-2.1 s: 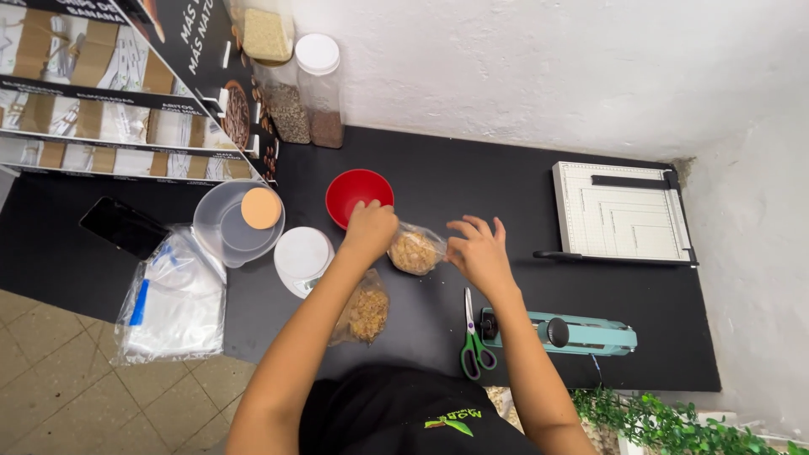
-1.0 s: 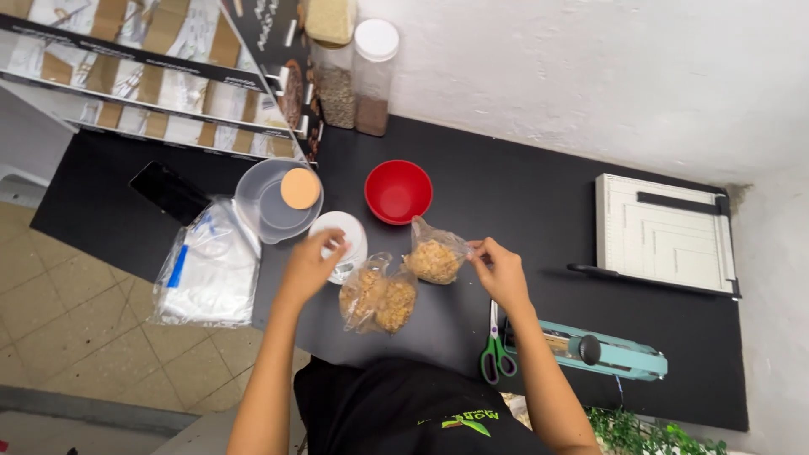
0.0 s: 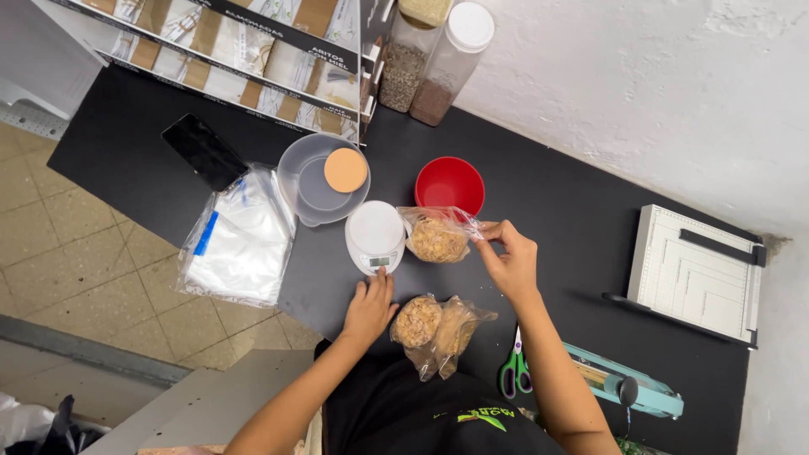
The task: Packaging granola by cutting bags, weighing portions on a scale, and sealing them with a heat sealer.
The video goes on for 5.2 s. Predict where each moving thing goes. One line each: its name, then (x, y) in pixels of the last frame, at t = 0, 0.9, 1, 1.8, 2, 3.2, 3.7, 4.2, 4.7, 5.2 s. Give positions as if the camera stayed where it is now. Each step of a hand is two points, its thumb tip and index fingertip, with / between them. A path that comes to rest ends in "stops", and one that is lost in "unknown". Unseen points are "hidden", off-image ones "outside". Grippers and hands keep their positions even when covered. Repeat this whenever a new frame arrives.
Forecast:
small clear bag of granola: (439, 236) (451, 240) (445, 239) (422, 261) (404, 255) (551, 270) (535, 280) (529, 272) (413, 251) (389, 251)
white digital scale: (375, 238) (385, 237) (385, 236) (383, 274) (383, 274) (379, 259) (379, 261) (380, 261) (375, 271) (375, 271)
left hand: (398, 303)/(390, 275) (381, 224)/(381, 201) (388, 213)/(382, 193) (398, 268)/(407, 245) (378, 238)/(390, 233) (379, 295)/(351, 250) (376, 295)/(349, 253) (366, 285)/(345, 254) (394, 241)/(402, 235) (343, 264)/(331, 235)
right hand: (472, 236)/(483, 239) (484, 242)/(494, 245) (485, 244)/(496, 247) (457, 259)/(466, 261) (447, 257)/(455, 259) (619, 282)/(633, 301) (612, 290)/(626, 310) (600, 279)/(610, 297) (457, 260)/(467, 262) (474, 272)/(479, 257)

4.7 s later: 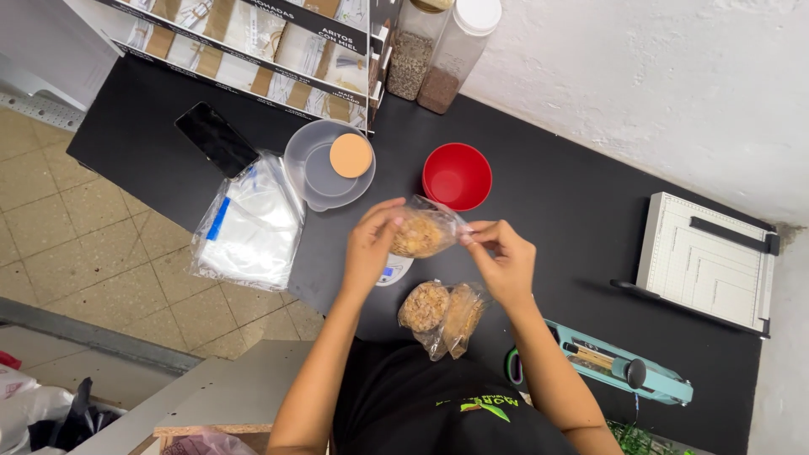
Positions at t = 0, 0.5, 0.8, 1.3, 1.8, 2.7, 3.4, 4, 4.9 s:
small clear bag of granola: (420, 233) (392, 231) stops
left hand: (401, 220)/(409, 215) (350, 243)/(339, 214) (251, 293)/(245, 278) (257, 296)/(252, 281) (290, 299)/(294, 283) (336, 294)/(330, 279) (344, 303)/(339, 284) (366, 410)/(354, 400) outside
right hand: (462, 238)/(472, 240) (480, 250)/(485, 235) (573, 291)/(572, 290) (577, 298)/(574, 296) (531, 297)/(530, 287) (577, 286)/(578, 278) (487, 378)/(475, 368) (483, 360)/(477, 349) outside

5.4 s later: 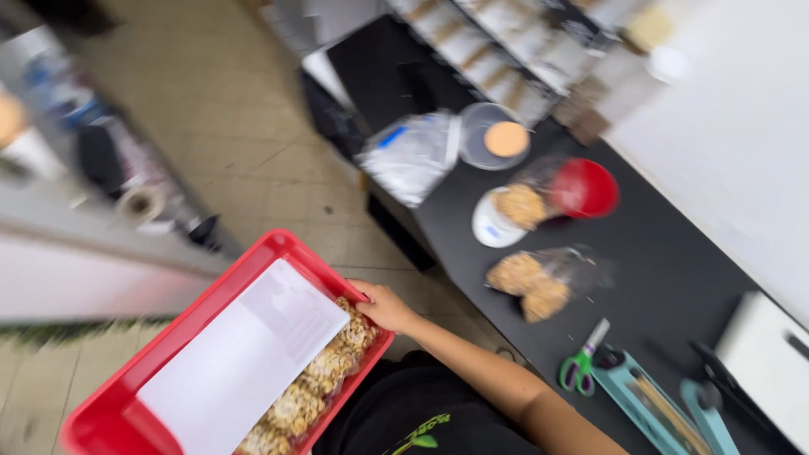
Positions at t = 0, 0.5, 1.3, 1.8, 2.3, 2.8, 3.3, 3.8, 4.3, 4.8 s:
red tray with packets and paper: (234, 367) (475, 234) (705, 243) (674, 247) (656, 230) stops
large printed bulk bag of granola: (305, 425) (305, 425) (305, 425) (305, 425) (305, 425) (249, 370) (216, 393) (223, 394) (187, 406) (198, 389)
dark gray scoop: hidden hidden hidden hidden hidden hidden hidden (265, 352) (253, 352) (244, 353)
right hand: (354, 306)/(336, 280) (643, 283)/(646, 241) (759, 321)/(782, 302) (727, 315)/(745, 299) (760, 315)/(770, 299) (543, 274)/(525, 258) (262, 328)/(256, 326) (307, 359)/(315, 340) (258, 360)/(261, 344) (284, 347)/(271, 335)

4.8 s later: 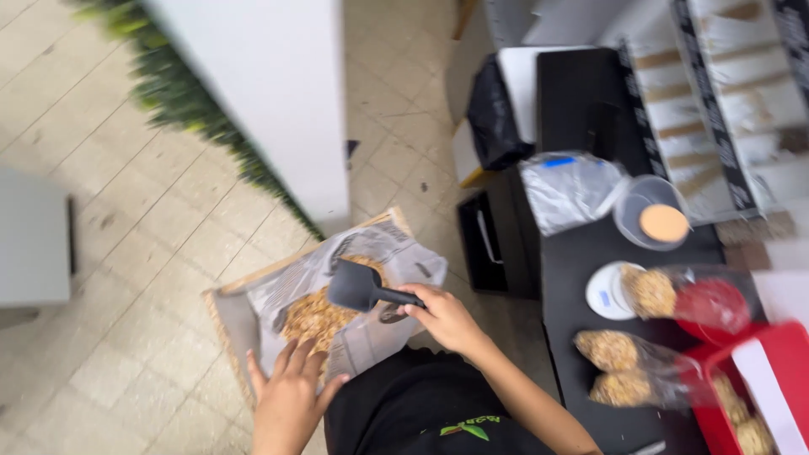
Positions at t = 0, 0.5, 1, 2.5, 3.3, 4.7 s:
small clear bag of granola: (657, 293) (657, 293) (657, 293) (657, 284) (668, 290) (706, 280)
large printed bulk bag of granola: (341, 303) (456, 303) (520, 285) hidden hidden hidden
dark gray scoop: (363, 288) (627, 307) outside (696, 306) (684, 312) (705, 319)
left hand: (347, 379)/(324, 357) (481, 339)/(475, 320) (687, 314)/(724, 301) (633, 282)/(648, 272) (636, 292)/(667, 276) (690, 288)/(709, 278)
right hand: (406, 307)/(397, 289) (678, 405)/(673, 376) outside (713, 352)/(714, 341) (693, 345)/(689, 341) (736, 365)/(725, 350)

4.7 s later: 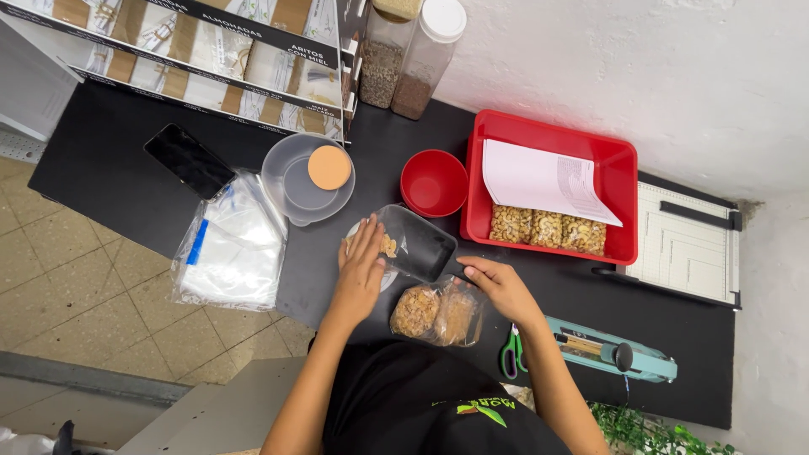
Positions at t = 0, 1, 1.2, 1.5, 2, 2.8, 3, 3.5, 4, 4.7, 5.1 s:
dark gray scoop: (421, 248) (462, 255) (462, 254) (462, 253) (474, 239) (485, 240) (487, 241) (494, 242) (480, 248) (494, 245) (493, 245)
left hand: (378, 259)/(382, 224) (294, 284)/(294, 249) (298, 285)/(296, 251) (298, 283)/(296, 250) (305, 278)/(304, 248) (391, 274)/(363, 212) (391, 265)/(360, 212) (331, 279)/(280, 237) (337, 271)/(322, 244) (401, 260)/(392, 259) (386, 268)/(378, 250)
right hand: (466, 270)/(453, 260) (515, 282)/(501, 276) (511, 286)/(500, 278) (498, 298)/(502, 279) (505, 284)/(504, 269) (513, 289)/(514, 276) (514, 290)/(515, 276) (519, 290)/(521, 278) (512, 294)/(517, 278) (522, 295)/(527, 281) (519, 296)/(524, 283)

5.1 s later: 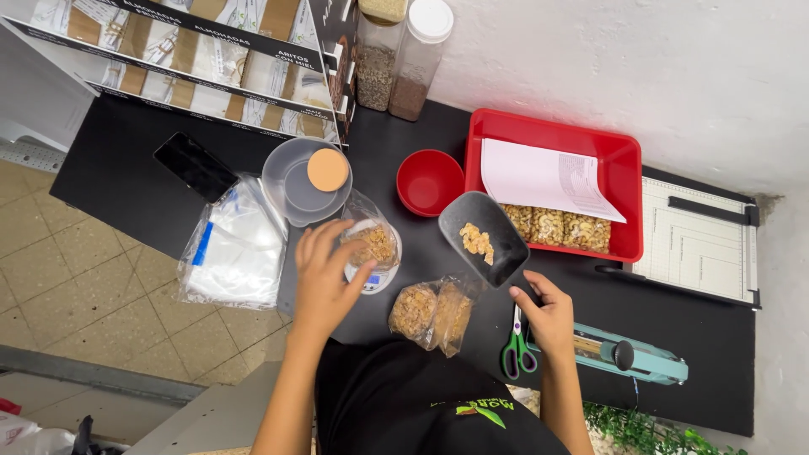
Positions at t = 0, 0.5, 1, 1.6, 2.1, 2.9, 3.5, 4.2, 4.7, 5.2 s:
small clear bag of granola: (373, 243) (373, 243) (373, 243) (373, 243) (373, 243) (373, 243) (373, 243) (306, 351) outside outside
dark gray scoop: (487, 240) (473, 247) (370, 339) outside outside (332, 297) (321, 285) stops
left hand: (375, 263)/(367, 244) (327, 286)/(315, 265) (314, 414)/(305, 399) outside outside outside outside outside/(258, 453) outside outside
right hand: (516, 292)/(521, 278) (506, 296)/(511, 279) (430, 352)/(426, 331) outside outside (358, 328)/(364, 311) (365, 284)/(400, 252) (321, 380)/(306, 330) outside outside

